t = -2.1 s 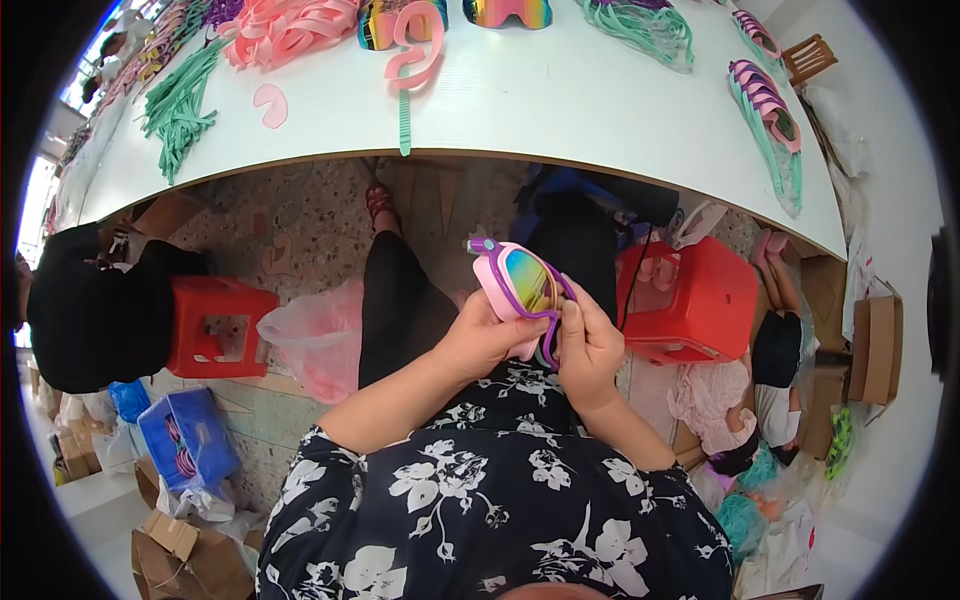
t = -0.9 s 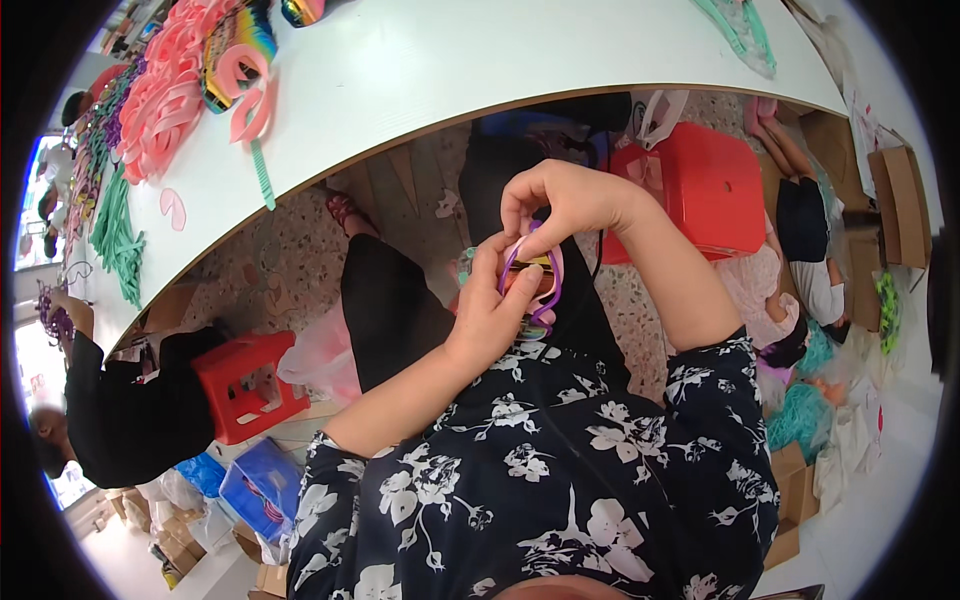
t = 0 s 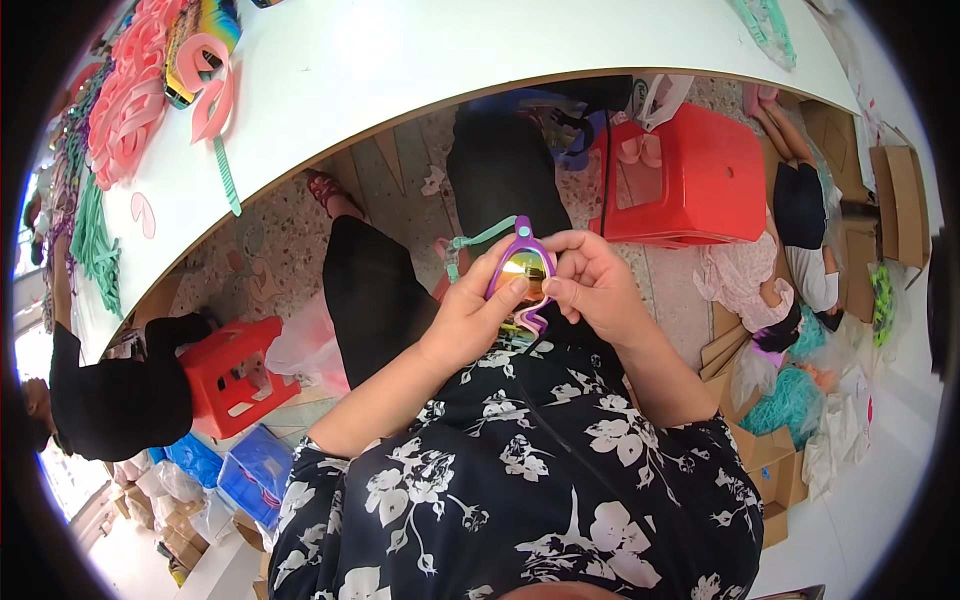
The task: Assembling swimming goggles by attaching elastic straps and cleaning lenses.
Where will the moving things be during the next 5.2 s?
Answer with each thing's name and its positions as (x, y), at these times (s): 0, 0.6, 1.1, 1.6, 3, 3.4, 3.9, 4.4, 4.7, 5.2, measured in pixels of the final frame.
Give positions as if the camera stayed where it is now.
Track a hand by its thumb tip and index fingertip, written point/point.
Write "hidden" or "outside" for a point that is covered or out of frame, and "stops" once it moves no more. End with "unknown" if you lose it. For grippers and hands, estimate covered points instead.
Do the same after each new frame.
purple and pink goggles with green strap: (522, 279) (517, 287) (521, 292) (537, 290) (523, 304) (487, 256) (529, 296) (544, 306) (547, 318) (543, 314)
left hand: (519, 282)/(518, 235) (499, 281)/(494, 267) (499, 276)/(499, 270) (518, 268)/(515, 271) (518, 295)/(498, 284) (444, 263)/(441, 248) (498, 275)/(501, 245) (529, 269)/(522, 266) (536, 298)/(532, 290) (535, 286)/(524, 285)
right hand: (548, 284)/(544, 251) (535, 284)/(528, 251) (542, 288)/(532, 257) (552, 250)/(550, 253) (542, 288)/(508, 265) (508, 304)/(539, 235) (553, 270)/(547, 254) (549, 274)/(548, 268) (550, 309)/(543, 292) (547, 298)/(544, 277)

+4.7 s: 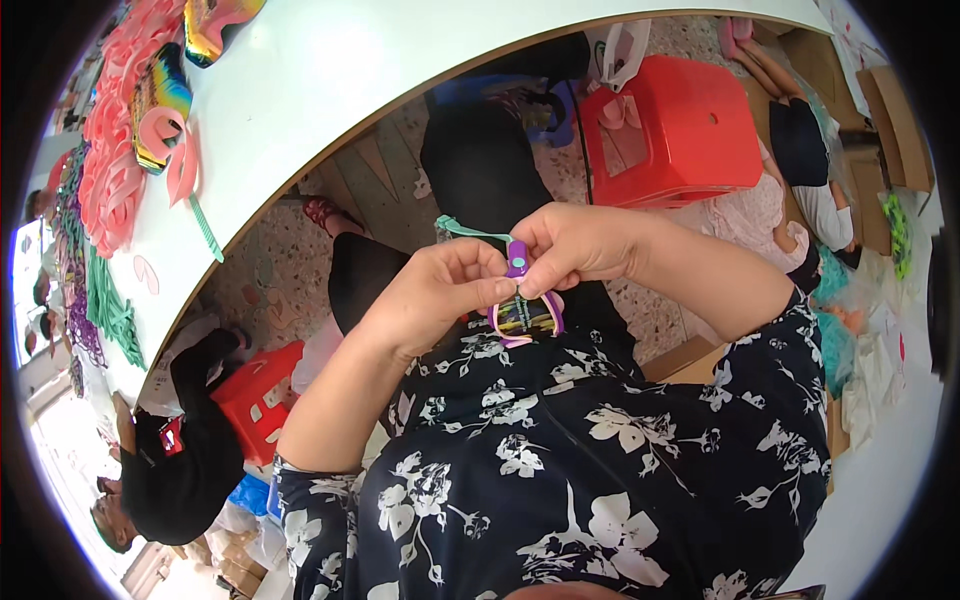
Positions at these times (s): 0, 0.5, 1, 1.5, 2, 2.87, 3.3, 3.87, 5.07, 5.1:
purple and pink goggles with green strap: (526, 304) (524, 300) (508, 282) (499, 279) (485, 324) (480, 326) (483, 329) (489, 326) (496, 295) (492, 296)
left hand: (511, 286)/(508, 278) (510, 274)/(501, 274) (485, 285)/(472, 282) (487, 289)/(472, 284) (473, 331)/(456, 287) (477, 340)/(448, 299) (475, 366)/(457, 349) (493, 354)/(467, 309) (485, 299)/(464, 273) (486, 300)/(461, 270)
right hand: (527, 294)/(519, 278) (524, 283)/(520, 263) (511, 309)/(509, 246) (504, 296)/(500, 238) (478, 299)/(463, 270) (498, 345)/(482, 294) (506, 345)/(494, 309) (503, 342)/(494, 300) (505, 321)/(486, 277) (505, 321)/(486, 276)

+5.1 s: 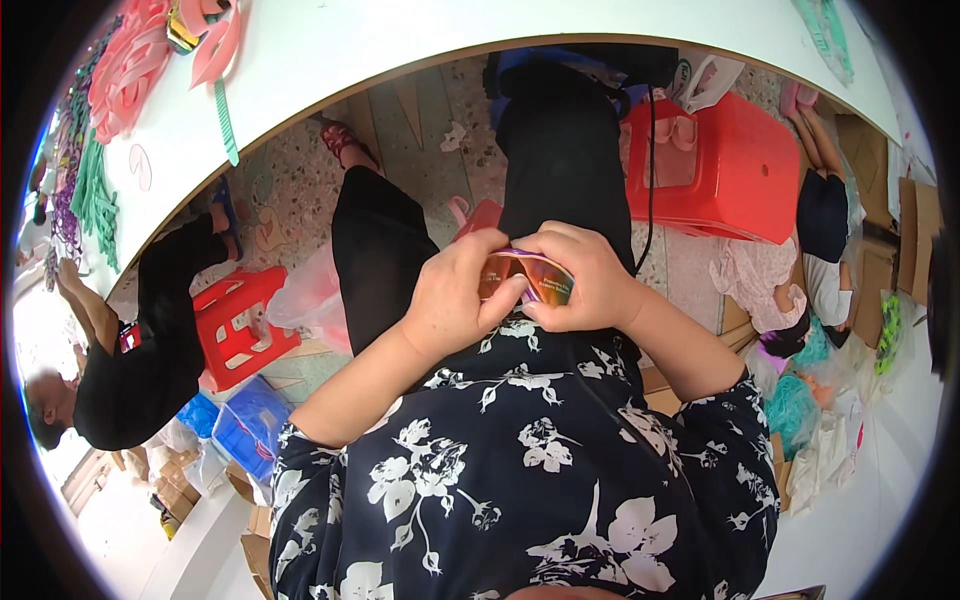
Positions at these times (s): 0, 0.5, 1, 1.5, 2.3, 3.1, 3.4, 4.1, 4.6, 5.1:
purple and pink goggles with green strap: (526, 277) (510, 310) (517, 305) (529, 300) (514, 316) (529, 295) (530, 280) (514, 296) (442, 284) (555, 278)
left hand: (519, 280)/(502, 241) (493, 356)/(485, 278) (502, 337)/(488, 277) (520, 318)/(505, 272) (500, 364)/(490, 288) (516, 310)/(506, 265) (520, 294)/(507, 249) (502, 329)/(463, 232) (408, 275)/(405, 227) (472, 256)/(501, 168)
right hand: (533, 307)/(526, 254) (537, 350)/(531, 276) (529, 321)/(535, 266) (527, 314)/(544, 273) (543, 354)/(537, 279) (527, 305)/(544, 261) (529, 294)/(548, 245) (542, 342)/(561, 261) (515, 315)/(505, 260) (642, 180)/(625, 149)

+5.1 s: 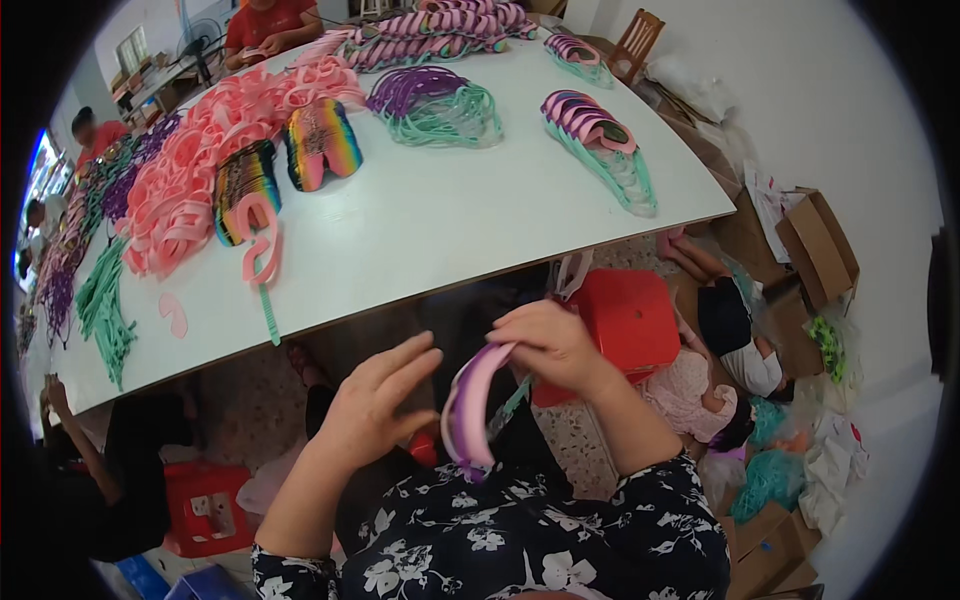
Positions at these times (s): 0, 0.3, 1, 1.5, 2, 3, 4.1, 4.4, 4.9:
purple and pink goggles with green strap: (473, 408) (617, 208) (616, 147) (606, 142) stops
pink silicone goggle gasket: (259, 240) (259, 240) (259, 240) (259, 240) (260, 235) (307, 431) (382, 422) stops
rainbow mirrored lens: hidden hidden hidden hidden hidden (245, 215) (387, 419) stops
left hand: (425, 411)/(435, 352) (422, 408)/(412, 363) (444, 412)/(436, 382) (418, 434)/(407, 408) (250, 309)/(246, 287) (310, 450)/(310, 444) (341, 400)/(351, 405) (348, 406)/(359, 410) (361, 439)/(355, 414)
right hand: (511, 349)/(496, 334) (659, 186)/(651, 172) (636, 145)/(642, 149) (520, 113)/(520, 100) (299, 201)/(296, 190) (263, 208)/(254, 182) (415, 432)/(410, 401) stops

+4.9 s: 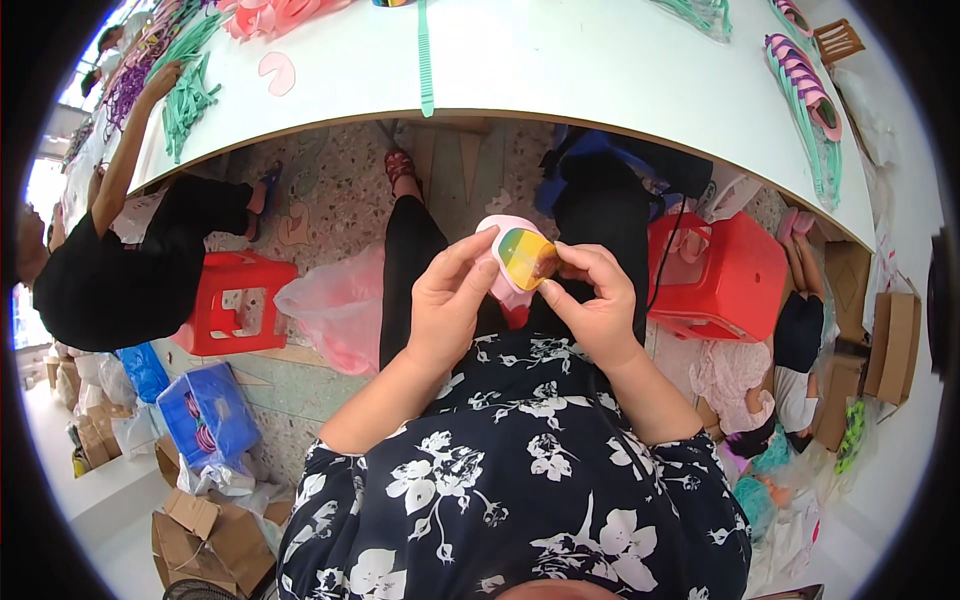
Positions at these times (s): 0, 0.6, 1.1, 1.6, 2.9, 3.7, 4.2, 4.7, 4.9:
pink silicone goggle gasket: (507, 261) (486, 279) (485, 285) (490, 290) (489, 298) (479, 301) (477, 303) (493, 307) (502, 303)
rainbow mirrored lens: (528, 258) (510, 277) (503, 283) (495, 284) (492, 287) (481, 293) (479, 296) (495, 299) (510, 299)
left hand: (491, 265)/(494, 233) (510, 314)/(508, 248) (508, 324)/(509, 254) (497, 329)/(502, 258) (479, 323)/(483, 251) (474, 339)/(490, 260) (475, 346)/(498, 264) (485, 317)/(494, 260) (493, 314)/(491, 263)
right hand: (544, 286)/(559, 248) (534, 304)/(538, 264) (531, 307)/(532, 267) (540, 304)/(542, 260) (518, 344)/(522, 260) (514, 349)/(520, 278) (513, 353)/(516, 282) (519, 344)/(513, 273) (522, 340)/(511, 273)

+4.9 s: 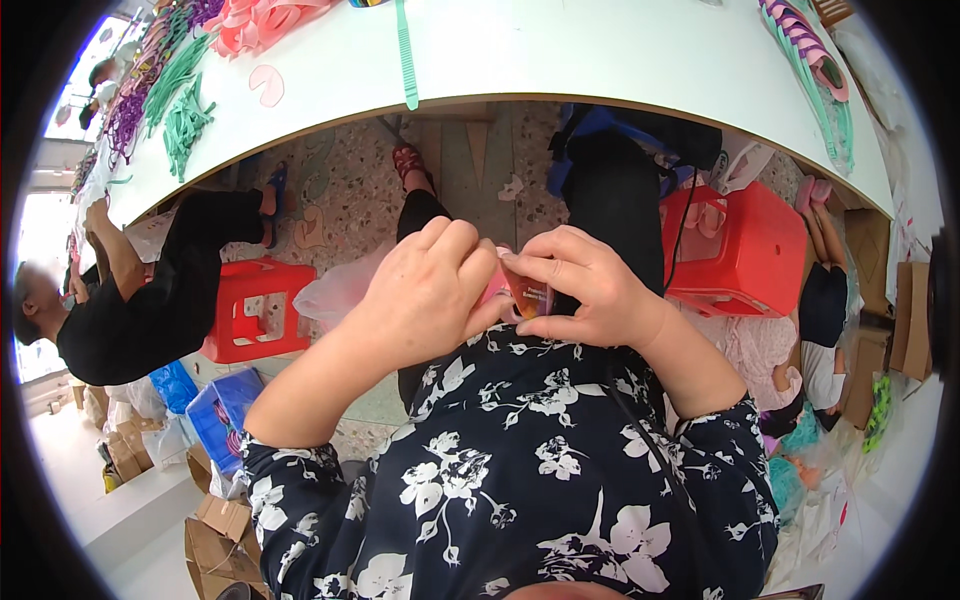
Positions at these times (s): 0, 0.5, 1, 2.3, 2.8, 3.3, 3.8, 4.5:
pink silicone goggle gasket: (507, 291) (531, 291) (521, 288) (548, 209) (561, 240) (581, 259) (585, 261) (580, 278)
rainbow mirrored lens: (513, 286) (541, 291) (523, 281) (548, 197) (559, 228) (579, 245) (583, 247) (584, 272)
left hand: (497, 303)/(491, 251) (506, 298)/(498, 253) (481, 276)/(475, 245) (525, 217)/(501, 219) (544, 252)/(518, 218) (578, 284)/(530, 230) (584, 294)/(538, 234) (556, 281)/(550, 247)
right hand: (529, 328)/(510, 260) (556, 266)/(522, 251) (601, 289)/(559, 269) (545, 307)/(578, 209) (589, 253)/(568, 238) (562, 275)/(569, 239) (563, 269)/(573, 240) (577, 318)/(589, 233)

